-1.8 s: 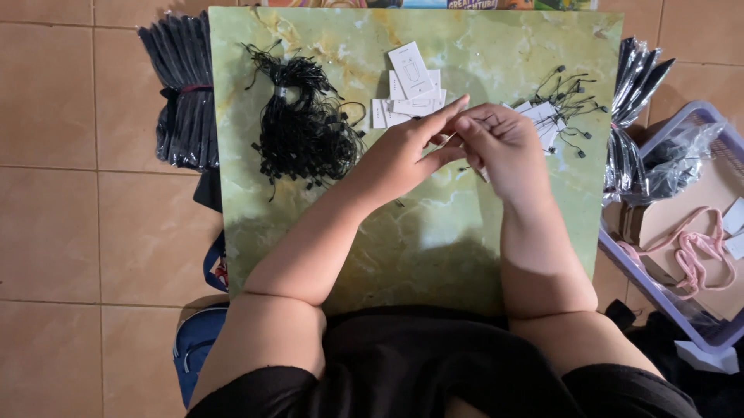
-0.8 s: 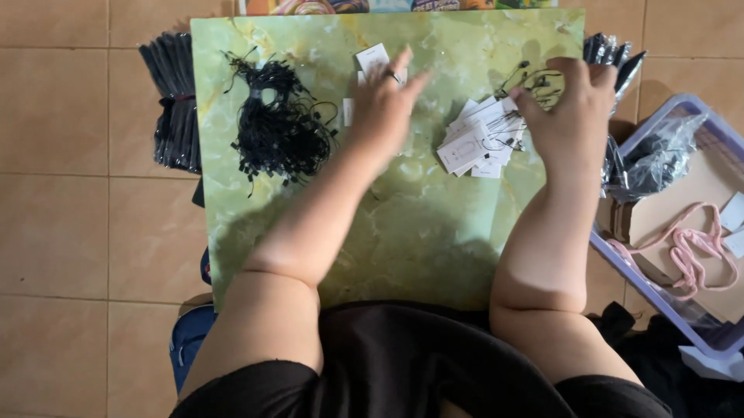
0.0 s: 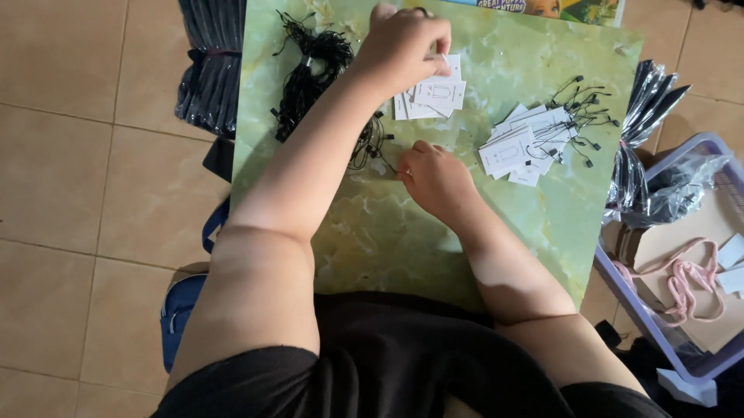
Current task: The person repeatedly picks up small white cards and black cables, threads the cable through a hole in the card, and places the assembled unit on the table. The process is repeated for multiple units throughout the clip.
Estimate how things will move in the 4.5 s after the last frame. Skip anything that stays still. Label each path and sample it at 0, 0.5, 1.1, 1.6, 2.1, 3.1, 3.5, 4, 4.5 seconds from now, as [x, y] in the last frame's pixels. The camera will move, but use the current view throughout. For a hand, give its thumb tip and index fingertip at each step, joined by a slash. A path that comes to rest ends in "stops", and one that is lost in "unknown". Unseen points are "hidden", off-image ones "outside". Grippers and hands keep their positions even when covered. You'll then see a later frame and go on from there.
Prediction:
white card tag: [437, 63] [404, 95] [433, 97] [457, 98] [477, 113] [471, 103] [462, 111] [454, 121] [468, 127]
thin black cable: [388, 164] [423, 146] [461, 129] [474, 123] [479, 137] [477, 141] [467, 124] [459, 137] [481, 136]
left hand: [454, 73]/[440, 55] [415, 75]/[415, 74] [434, 93]/[450, 86] [462, 113]/[473, 92] [460, 123]/[479, 107] [458, 119]/[483, 102] [459, 120]/[464, 116] [457, 125]/[461, 124] [454, 119]/[447, 124]
right hand: [403, 172]/[405, 175] [440, 145]/[440, 141] [465, 144]/[473, 137] [475, 122]/[469, 131] [483, 127]/[475, 137] [484, 126]/[474, 138] [460, 131]/[460, 138] [455, 138]/[456, 148] [442, 145]/[445, 148]

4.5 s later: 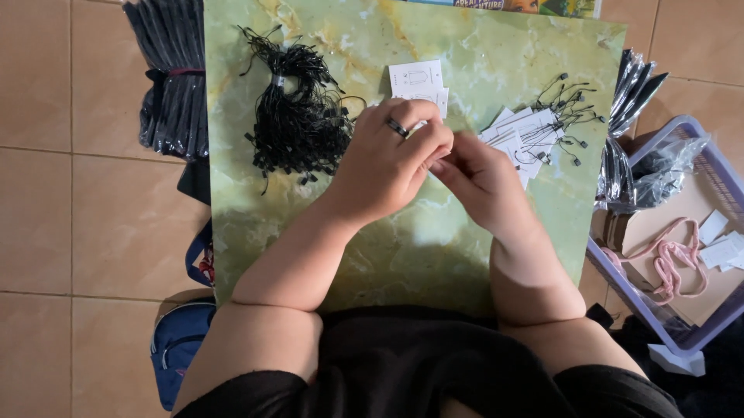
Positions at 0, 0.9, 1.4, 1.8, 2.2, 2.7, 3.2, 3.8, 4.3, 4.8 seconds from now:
white card tag: [467, 157] [494, 164] [535, 158] [496, 180] stops
white card tag: [415, 78] [415, 78] [415, 78] [415, 78] [415, 78] [415, 78] [415, 78] [427, 69] [422, 59] [480, 142]
thin black cable: [473, 151] [508, 145] [536, 122] hidden hidden hidden hidden hidden hidden hidden
thin black cable: hidden hidden hidden [381, 179] [378, 178] [403, 162] [513, 176] [458, 244] [461, 197] [505, 143]
left hand: [445, 140]/[438, 145] [487, 162]/[492, 153] [517, 136]/[514, 119] [371, 169]/[376, 146] [379, 153]/[373, 156] [395, 151]/[396, 153] [393, 144]/[397, 154] [410, 69]/[410, 66] [405, 65]/[415, 61] [484, 154]/[492, 120]
right hand: [433, 161]/[436, 165] [532, 132]/[526, 129] [547, 104]/[557, 93] [475, 131]/[481, 102] [400, 168]/[399, 156] [431, 153]/[425, 155] [532, 164]/[531, 175] [470, 260]/[459, 248] [466, 182]/[457, 176] [508, 140]/[513, 139]

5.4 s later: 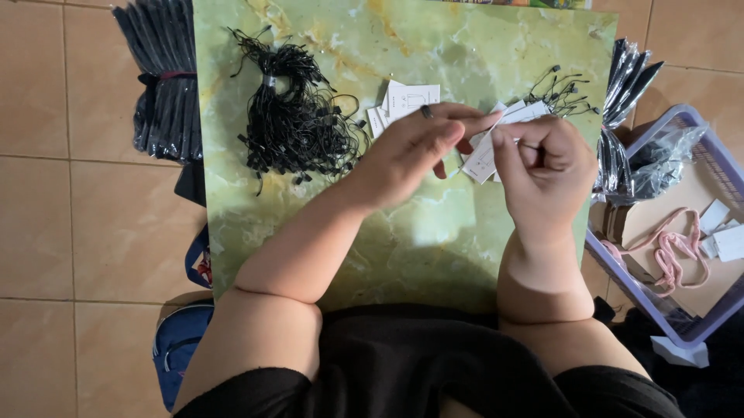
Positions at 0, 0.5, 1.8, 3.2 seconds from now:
white card tag: [485, 129] [475, 148] [521, 135] [420, 184]
white card tag: [414, 100] [414, 100] [414, 100] [296, 93]
thin black cable: [496, 130] [485, 142] [557, 124] [451, 160]
left hand: [460, 136]/[490, 123] [474, 139]/[475, 142] [508, 138]/[518, 104] [277, 66]/[318, 89]
right hand: [502, 128]/[507, 133] [469, 146]/[495, 149] [568, 107]/[560, 107] [361, 186]/[362, 186]

